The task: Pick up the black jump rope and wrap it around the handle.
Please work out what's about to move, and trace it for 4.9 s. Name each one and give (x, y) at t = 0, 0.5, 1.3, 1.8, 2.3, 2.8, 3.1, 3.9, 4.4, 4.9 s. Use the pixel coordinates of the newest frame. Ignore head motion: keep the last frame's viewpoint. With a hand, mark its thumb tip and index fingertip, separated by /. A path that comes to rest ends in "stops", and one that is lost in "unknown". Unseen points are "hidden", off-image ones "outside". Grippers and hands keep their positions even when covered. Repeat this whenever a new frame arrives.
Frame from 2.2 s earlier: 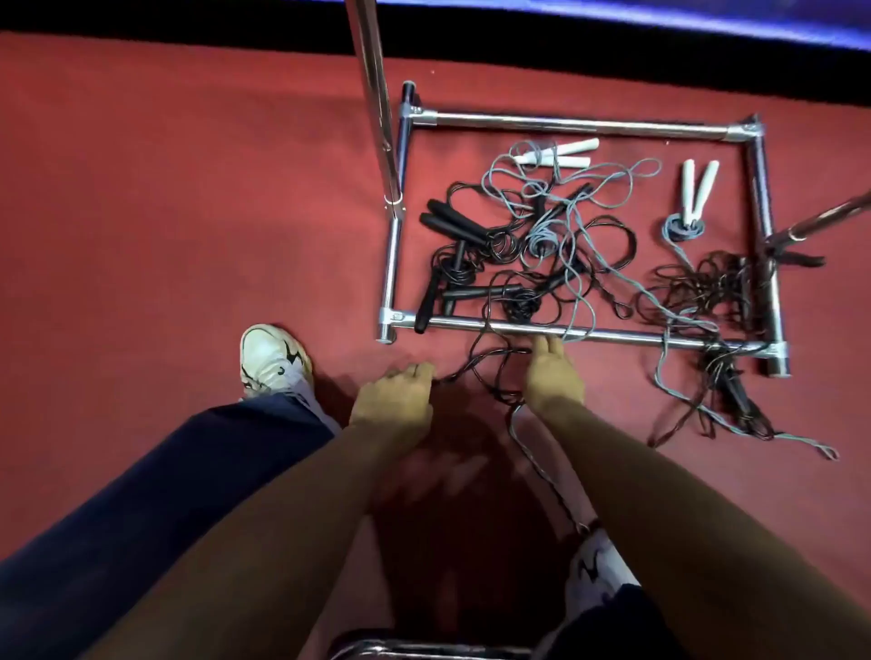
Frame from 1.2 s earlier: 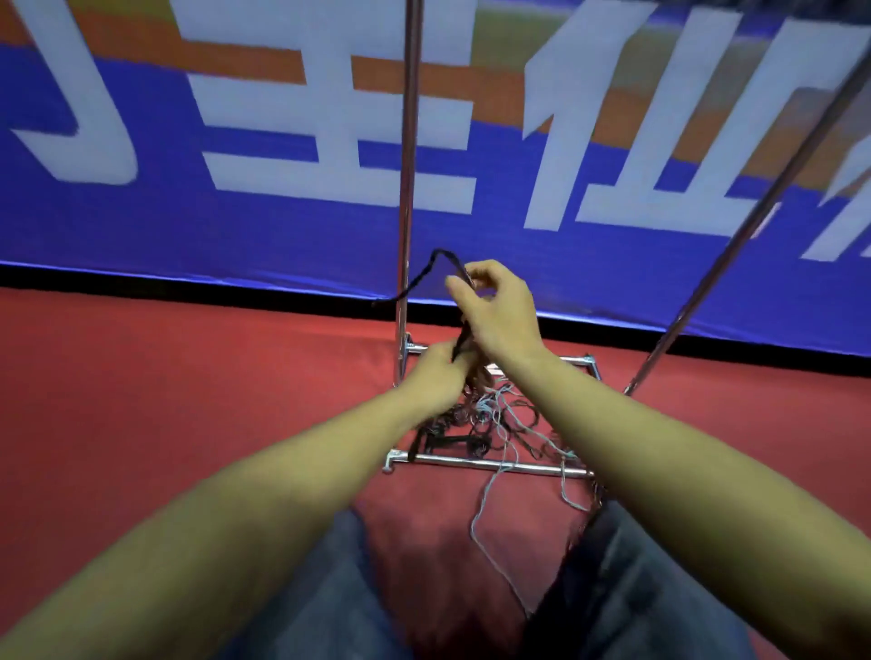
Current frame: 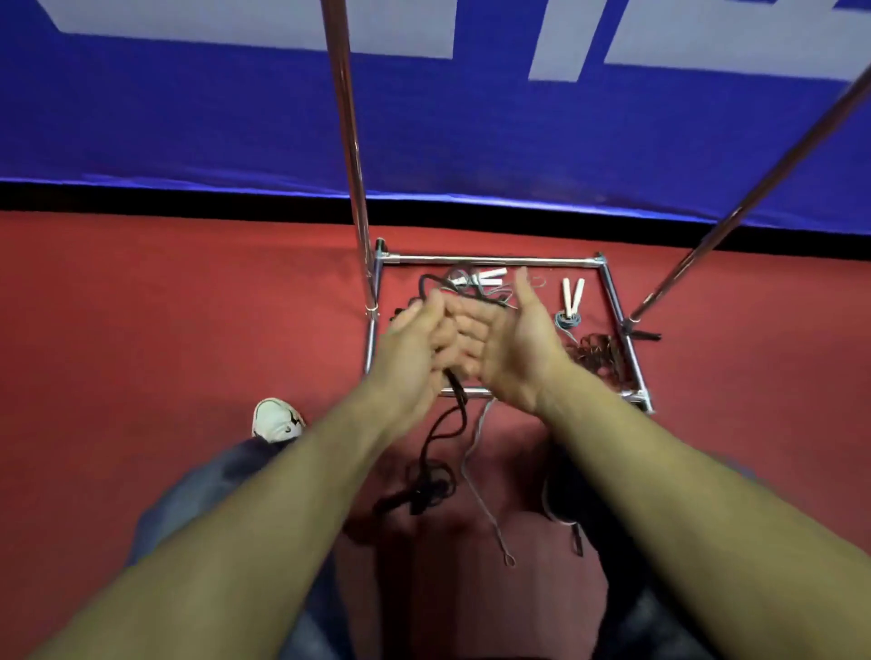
black jump rope: (442, 435) (434, 396) (414, 367) (439, 356) (412, 421) (408, 363) (409, 359) (411, 368) (403, 380) (393, 364)
left hand: (441, 292)/(457, 314) (354, 265)/(391, 278) (319, 283)/(346, 296) (455, 401)/(442, 429) (423, 364)/(430, 370) (432, 374)/(432, 376) (436, 358)/(425, 373) (417, 386)/(444, 381) (441, 343)/(432, 368) (415, 352)/(431, 356)
right hand: (514, 265)/(443, 304) (426, 341)/(414, 363) (397, 365)/(400, 405) (476, 243)/(470, 241) (410, 324)/(390, 345) (439, 291)/(438, 292) (441, 294)/(434, 291) (444, 292)/(441, 301) (457, 276)/(457, 286) (431, 379)/(405, 342)

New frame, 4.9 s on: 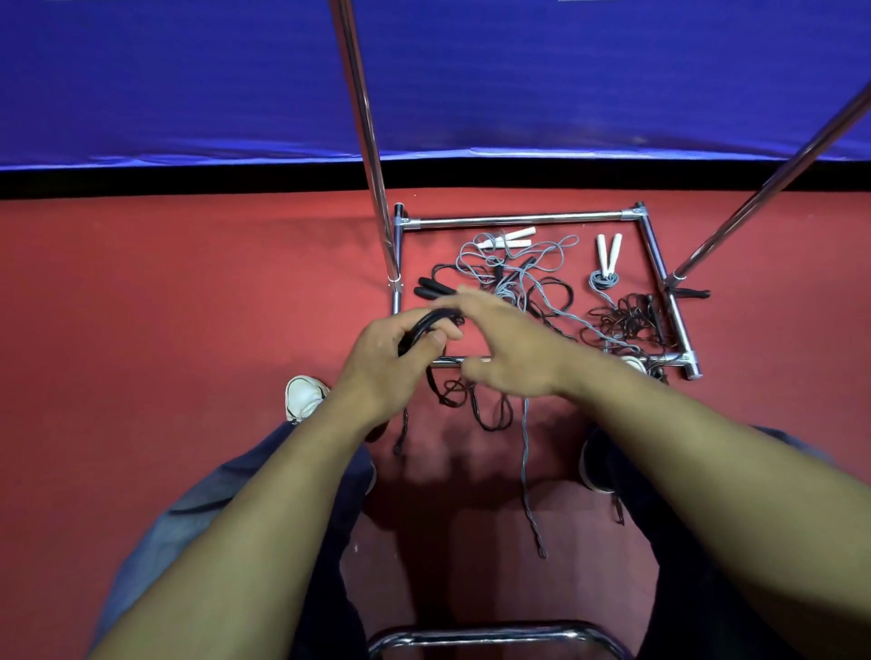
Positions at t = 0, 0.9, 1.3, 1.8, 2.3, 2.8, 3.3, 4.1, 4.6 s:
black jump rope: (422, 347) hidden (389, 258) (455, 336) (470, 306) (511, 293) (474, 301) (438, 323) (425, 281)

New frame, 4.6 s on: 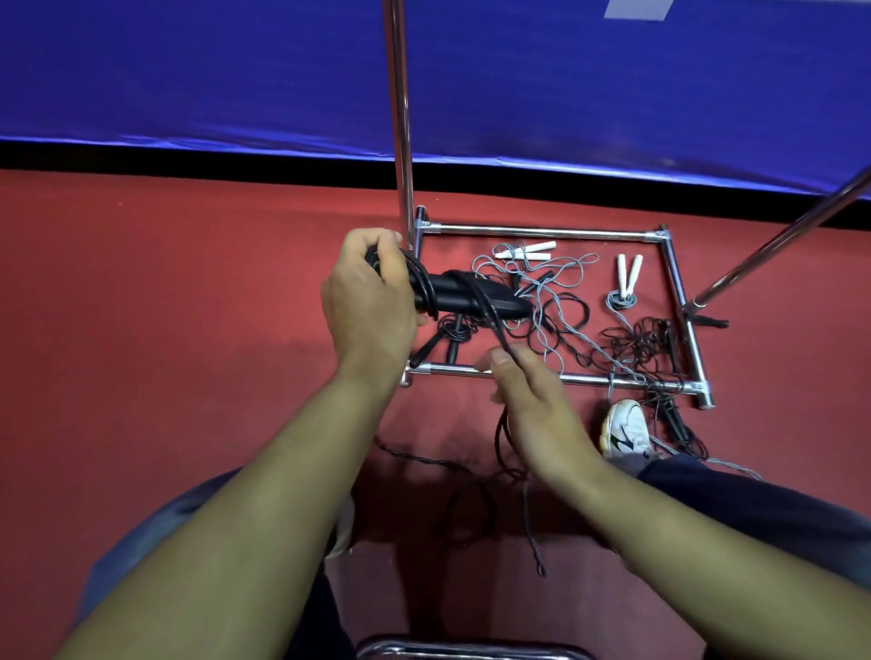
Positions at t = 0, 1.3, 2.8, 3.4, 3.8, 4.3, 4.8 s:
black jump rope: (456, 294) (470, 340) (449, 288) (461, 297) (479, 311) (490, 311) (487, 333)
left hand: (382, 235)/(402, 240) (424, 260)/(437, 269) (363, 229)/(380, 226) (382, 242)/(402, 238) (404, 259)/(423, 255) (414, 272)/(443, 281) (409, 284)/(432, 290)
right hand: (495, 349)/(476, 368) (550, 304)/(532, 297) (477, 342)/(450, 353) (483, 342)/(461, 346) (513, 292)/(498, 350) (489, 312)/(525, 357) (467, 340)/(497, 398)

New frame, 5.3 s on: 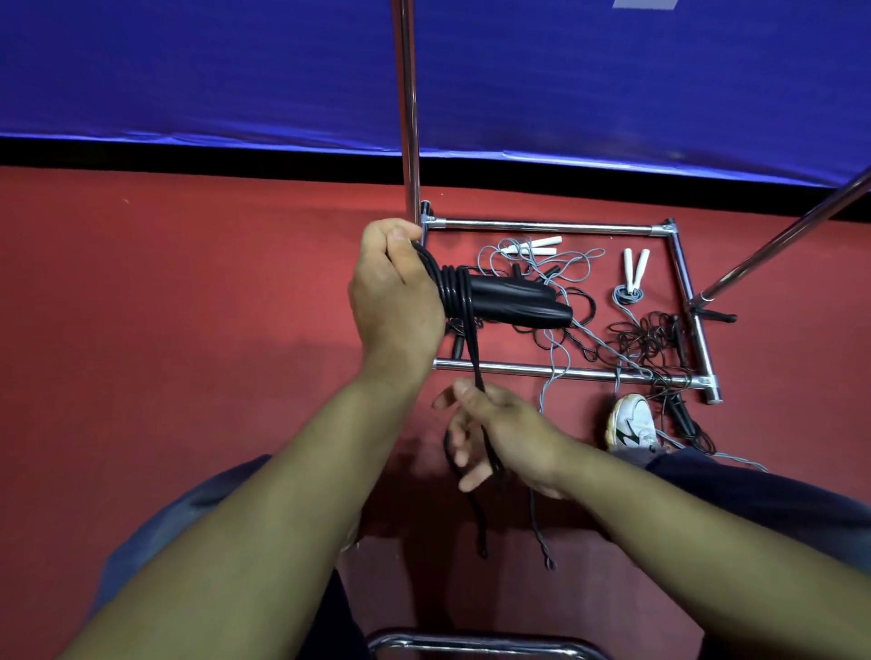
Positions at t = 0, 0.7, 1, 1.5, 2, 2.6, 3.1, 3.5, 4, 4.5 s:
black jump rope: (479, 298) (407, 246) (371, 233) (467, 363) (466, 289) (460, 290) (417, 260) (474, 335) (463, 292) (424, 261)
left hand: (388, 239)/(417, 235) (304, 224)/(332, 212) (260, 216)/(288, 202) (425, 274)/(444, 294) (365, 231)/(393, 228) (358, 229)/(386, 224) (306, 216)/(336, 208) (408, 256)/(432, 270) (365, 228)/(391, 221) (313, 227)/(337, 216)
right hand: (447, 383)/(434, 411) (483, 363)/(469, 383) (452, 400)/(443, 403) (567, 294)/(543, 282) (469, 368)/(488, 367) (461, 380)/(443, 392) (450, 416)/(459, 431) (564, 296)/(550, 288) (470, 360)/(501, 363) (444, 397)/(428, 383)

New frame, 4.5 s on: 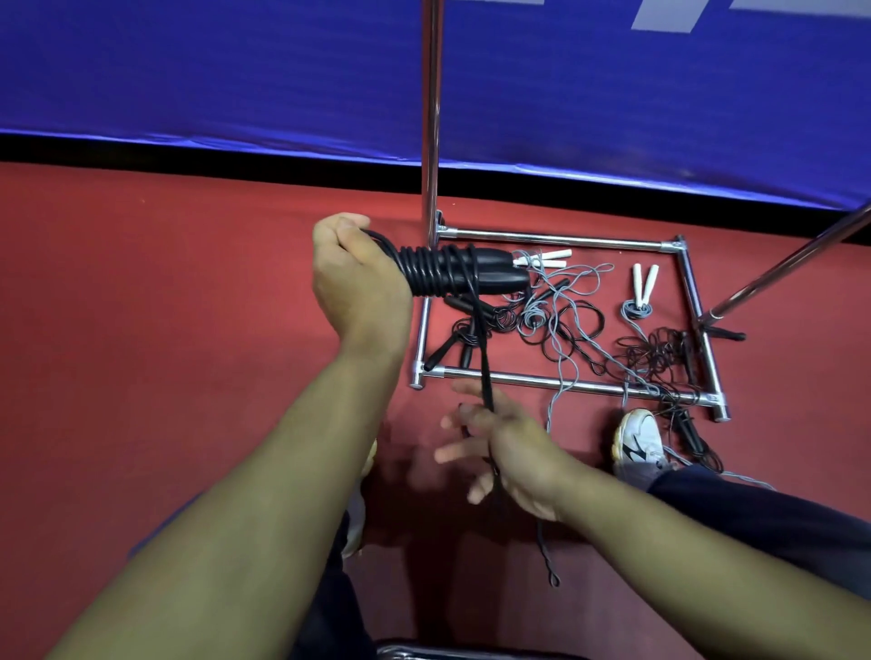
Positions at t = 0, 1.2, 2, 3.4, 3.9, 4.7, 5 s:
black jump rope: (446, 269) (418, 257) (495, 348) (478, 293) (504, 314) (438, 252) (392, 239)
left hand: (339, 233)/(363, 224) (310, 236)/(332, 225) (438, 262)/(463, 277) (372, 258)/(399, 250) (403, 275)/(431, 274) (326, 232)/(351, 223) (293, 243)/(316, 231)
right hand: (460, 406)/(444, 390) (510, 373)/(486, 370) (601, 319)/(567, 302) (500, 317)/(488, 351) (519, 307)/(521, 349) (486, 386)/(491, 391) (513, 345)/(479, 365)

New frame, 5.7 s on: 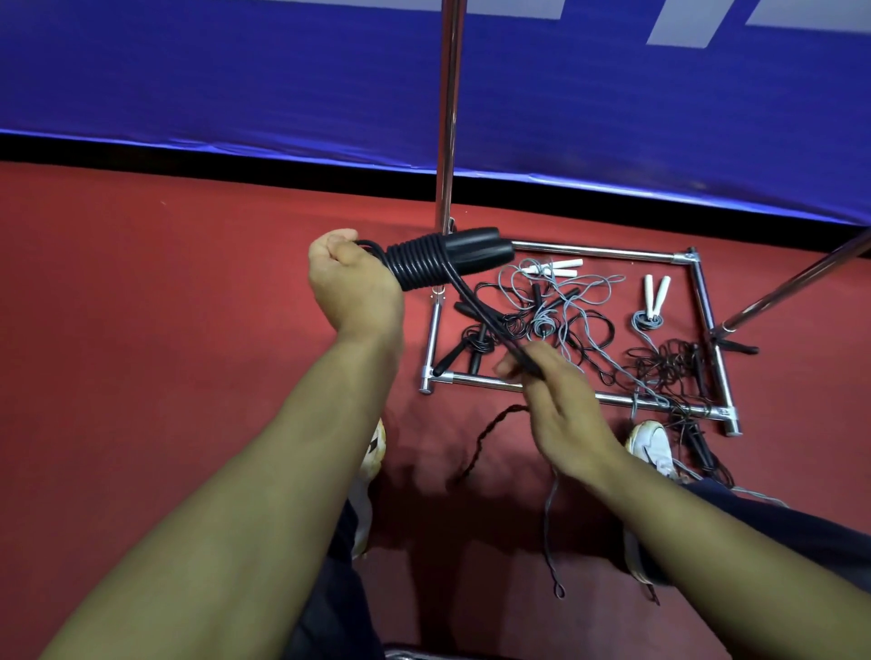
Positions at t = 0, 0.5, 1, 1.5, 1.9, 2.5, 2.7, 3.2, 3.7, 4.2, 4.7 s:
black jump rope: (435, 259) (446, 275) (495, 330) (490, 308) (490, 314) (460, 289) (474, 294) (493, 298) (495, 294) (482, 284) (439, 263)
left hand: (334, 242)/(361, 233) (357, 248)/(380, 234) (422, 250)/(442, 259) (395, 236)/(418, 233) (404, 236)/(428, 233) (359, 243)/(382, 237) (372, 243)/(396, 238) (390, 241)/(414, 239) (391, 246)/(414, 243) (376, 250)/(403, 245) (332, 237)/(355, 228)
right hand: (529, 379)/(497, 372) (500, 376)/(497, 380) (562, 339)/(551, 329) (490, 385)/(472, 390) (471, 408)/(499, 408) (548, 337)/(504, 347) (498, 358)/(486, 371) (498, 378)/(488, 381) (532, 313)/(505, 357) (506, 341)/(467, 378) (470, 442)/(499, 438)

